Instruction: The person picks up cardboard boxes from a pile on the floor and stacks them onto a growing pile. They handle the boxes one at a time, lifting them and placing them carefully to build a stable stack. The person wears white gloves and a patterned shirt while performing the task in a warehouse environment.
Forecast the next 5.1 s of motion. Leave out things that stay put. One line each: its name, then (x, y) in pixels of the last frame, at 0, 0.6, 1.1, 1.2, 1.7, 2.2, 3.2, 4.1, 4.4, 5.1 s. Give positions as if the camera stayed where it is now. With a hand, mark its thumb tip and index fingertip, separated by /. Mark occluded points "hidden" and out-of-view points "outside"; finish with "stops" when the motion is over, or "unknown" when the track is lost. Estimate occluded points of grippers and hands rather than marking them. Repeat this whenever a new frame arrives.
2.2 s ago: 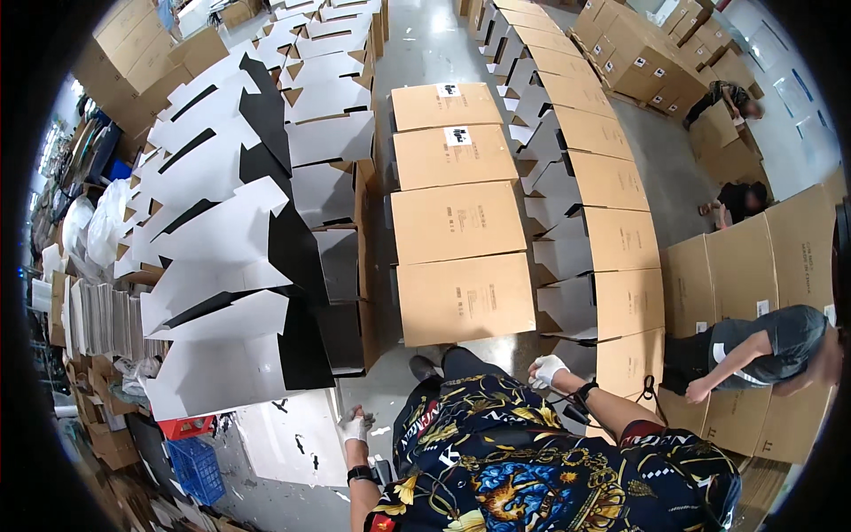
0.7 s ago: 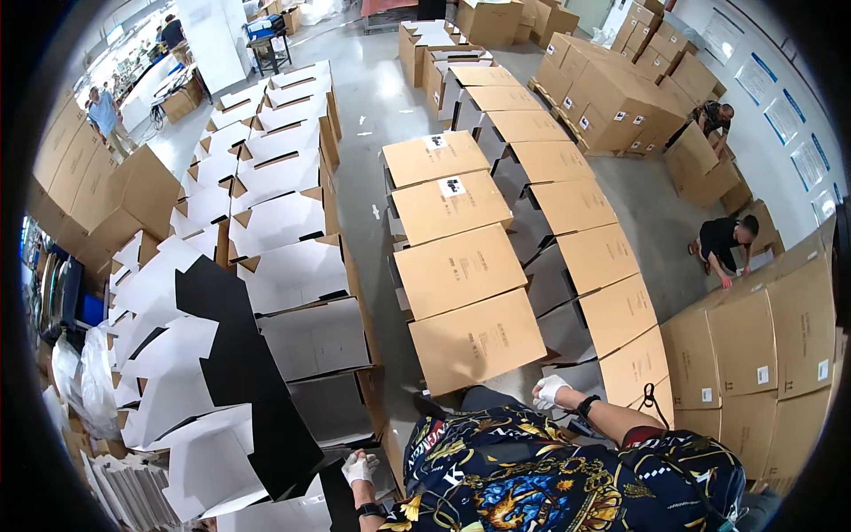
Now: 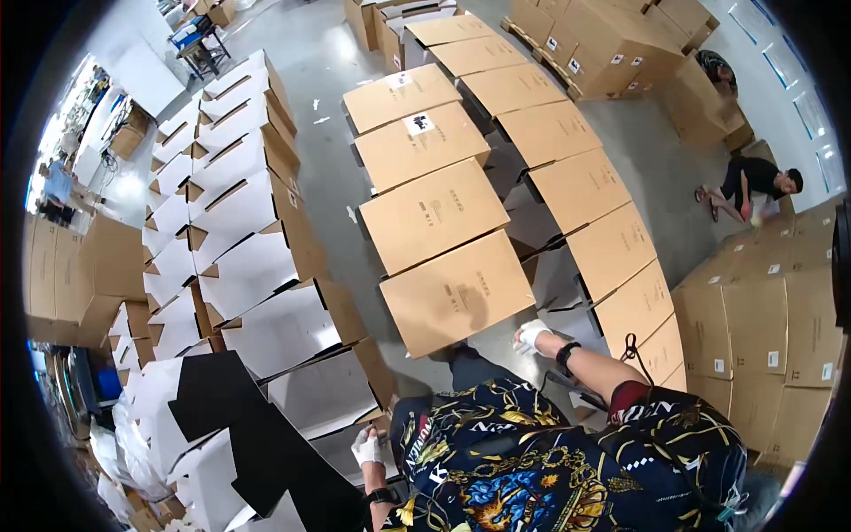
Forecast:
brown cardboard box with white lining: (457, 293) (468, 283) (490, 282) (501, 273) stops
brown cardboard box with white lining: (433, 215) (433, 215) (433, 215) (433, 215) (433, 215) (446, 213) (453, 120) (440, 210) (433, 217) (453, 209)
left hand: (376, 428)/(377, 424) (408, 319)/(409, 318) (428, 318)/(428, 320) (440, 304)/(439, 308) (381, 256)/(379, 258) (412, 247)/(411, 245) (411, 107)/(412, 103) (395, 264)/(397, 262) (384, 255)/(390, 260) (413, 257)/(409, 257)
right hand: (524, 343)/(524, 345) (484, 321)/(486, 325) (491, 326)/(497, 323) (492, 327)/(496, 324) (502, 329)/(505, 328) (497, 337)/(498, 336) (483, 267)/(486, 255) (494, 365)/(491, 364) (487, 360)/(483, 359) (463, 354)/(461, 352)

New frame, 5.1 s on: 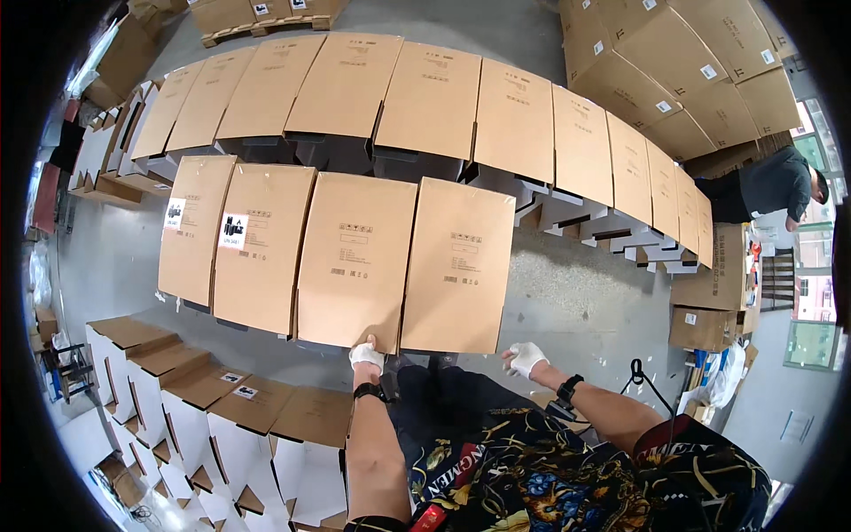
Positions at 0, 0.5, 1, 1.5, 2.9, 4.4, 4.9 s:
brown cardboard box with battery label: (263, 247) (263, 247) (263, 247) (263, 239) (164, 299) (254, 249) (236, 269)
brown cardboard box with battery label: (195, 229) (195, 229) (195, 229) (188, 226) (117, 225) (210, 326) (211, 333)
left hand: (378, 333)/(374, 334) (324, 339)/(325, 345) (225, 296)/(227, 301) (216, 292)/(225, 292) (111, 295)/(109, 297) (227, 292)/(223, 302) (225, 297)/(225, 301)
right hand: (509, 361)/(506, 359) (510, 358)/(506, 359) (413, 372)/(412, 374) (422, 366)/(419, 373) (240, 299)/(254, 280) (265, 230)/(273, 200) (269, 243)/(276, 242)

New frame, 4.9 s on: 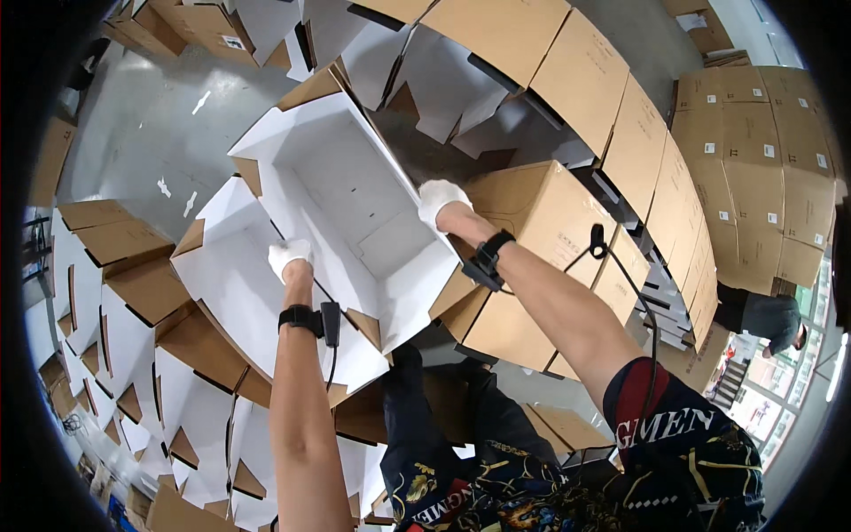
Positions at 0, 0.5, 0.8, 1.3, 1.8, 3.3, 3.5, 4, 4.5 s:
brown cardboard box with battery label: (348, 213) (357, 209) (380, 218) (400, 249) (421, 239) (457, 224) (449, 219) (447, 228) (447, 228)
brown cardboard box with battery label: (259, 286) (182, 236) (178, 208) (201, 200) (293, 168) (267, 187) (267, 187) (263, 184) (340, 156)
left hand: (300, 240)/(296, 244) (285, 278)/(279, 272) (277, 289)/(275, 282) (273, 278)/(275, 264) (285, 318)/(277, 294) (397, 307)/(393, 303) (406, 306)/(399, 300) (230, 287)/(230, 283) (306, 254)/(297, 250)
right hand: (429, 202)/(433, 203) (451, 309)/(461, 274) (444, 341)/(451, 323) (408, 364)/(415, 352) (431, 364)/(429, 355) (518, 166)/(537, 144) (522, 166)/(537, 149) (344, 113)/(363, 85) (438, 93)/(447, 71)

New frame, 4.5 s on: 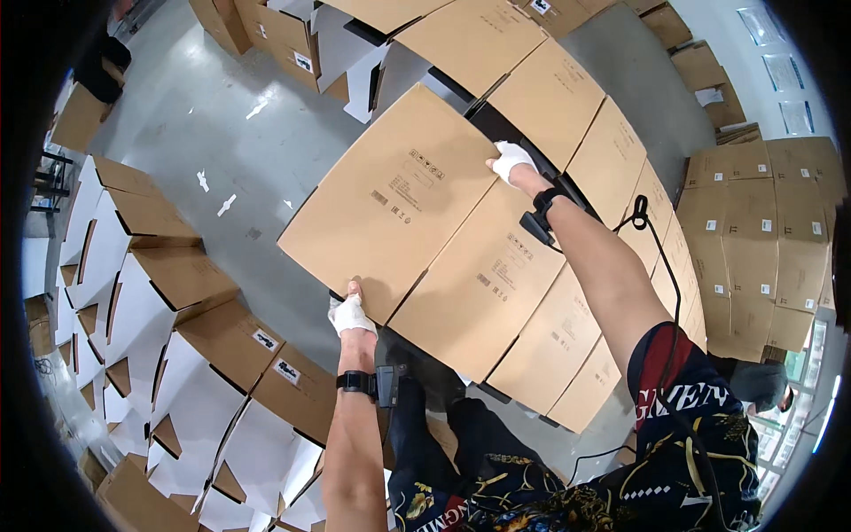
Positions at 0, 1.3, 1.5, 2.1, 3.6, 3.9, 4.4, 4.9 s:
brown cardboard box with white lining: (133, 239) (133, 239) (133, 239) (133, 239) (136, 279) (121, 282) (126, 189) (148, 192)
brown cardboard box with white lining: (110, 190) (110, 190) (110, 190) (110, 190) (113, 227) (97, 230) (112, 138) (118, 143)
left hand: (353, 284)/(342, 278) (313, 470)/(318, 471) (212, 459)/(216, 457) (197, 460)/(200, 458) (214, 145)/(220, 139) (183, 89)/(189, 89) (161, 116)/(160, 115) (167, 100)/(188, 94)
right hand: (485, 163)/(493, 143) (507, 355)/(504, 352) (416, 332)/(414, 328) (258, 198)/(257, 201) (119, 189)/(122, 186) (102, 192)/(104, 192) (75, 184)/(74, 193) (83, 199)/(86, 202)

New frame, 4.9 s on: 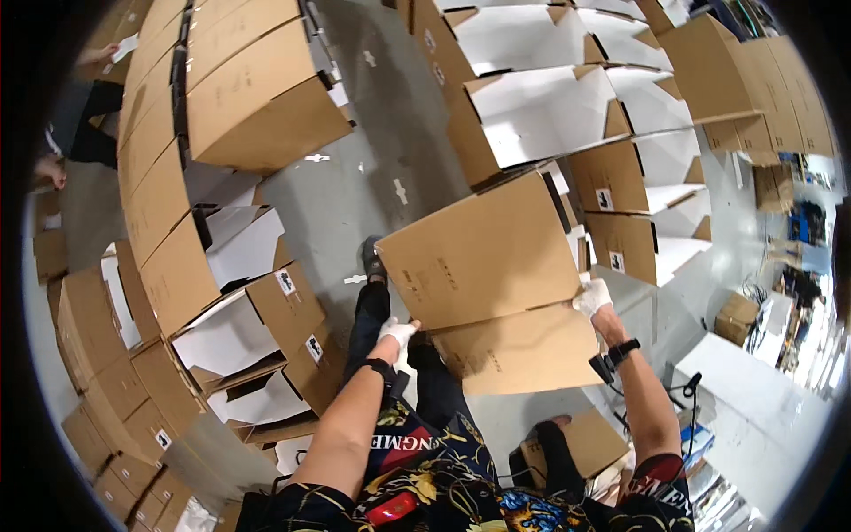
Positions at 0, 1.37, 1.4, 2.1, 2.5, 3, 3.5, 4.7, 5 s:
brown cardboard box with white lining: (481, 250) (298, 194) (291, 185) (296, 155) (280, 159) stops
brown cardboard box with white lining: (516, 348) (341, 336) (335, 326) (335, 252) (322, 256) stops
brown cardboard box with white lining: (539, 120) (539, 120) (539, 120) (539, 120) (539, 120) (539, 120) (538, 119) (521, 209) (515, 271)
left hand: (416, 326)/(396, 321) (232, 278)/(226, 276) (225, 276)/(220, 274) (245, 232)/(241, 233) (230, 250)/(225, 248) (300, 228)/(276, 198) (295, 230)/(276, 197) (298, 218)/(283, 205) (392, 340)/(390, 339)
right hand: (570, 298)/(568, 292) (406, 255)/(406, 243) (397, 245)/(396, 233) (369, 169)/(373, 165) (342, 168)/(346, 165) (496, 160)/(498, 144) (491, 94)/(490, 86) (582, 219)/(570, 206) (574, 263)/(564, 256)

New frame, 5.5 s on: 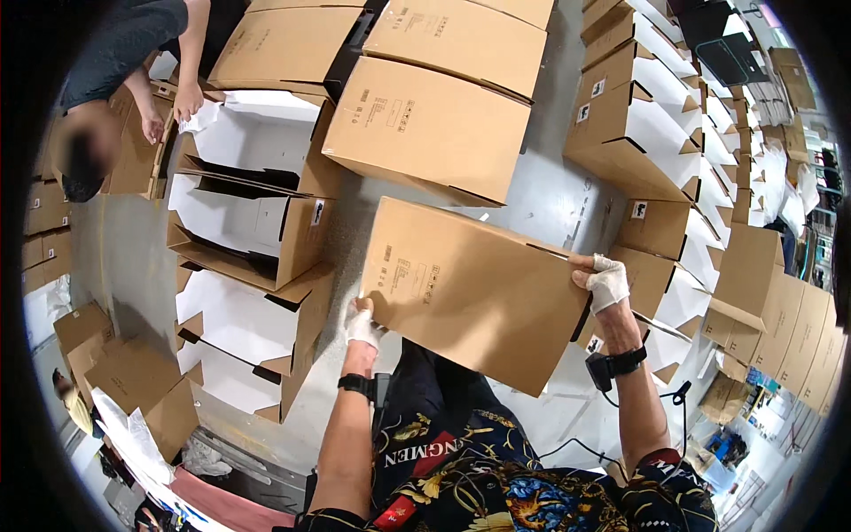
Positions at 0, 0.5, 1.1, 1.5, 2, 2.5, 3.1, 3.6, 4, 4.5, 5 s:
brown cardboard box with white lining: (472, 293) (391, 226) (394, 231) stops
brown cardboard box with battery label: (641, 153) (641, 153) (641, 153) (641, 153) (645, 144) (649, 176) (646, 167) (621, 181) (670, 183) (778, 181) hidden
brown cardboard box with battery label: (641, 96) (641, 96) (641, 96) (641, 96) (663, 95) (635, 102) (634, 98) (617, 100) (639, 98) (690, 95) (710, 133)
left hand: (369, 299)/(368, 292) (352, 267)/(314, 258) (352, 278)/(337, 275) (398, 347)/(402, 358) (450, 366)/(433, 357) (439, 340)/(436, 343) (443, 328)/(446, 327) (520, 345)/(512, 344) (543, 304)/(533, 298) (608, 173)/(587, 152) (690, 317)/(616, 254)
right hand: (576, 277)/(574, 262) (494, 253)/(494, 244) (593, 245)/(590, 239) (639, 133)/(647, 123) (629, 92)/(632, 93) (597, 127)/(596, 129) (663, 150)/(661, 155) (638, 141)/(639, 142) (663, 134)/(664, 139) (755, 120)/(758, 119) (779, 92)/(768, 65)

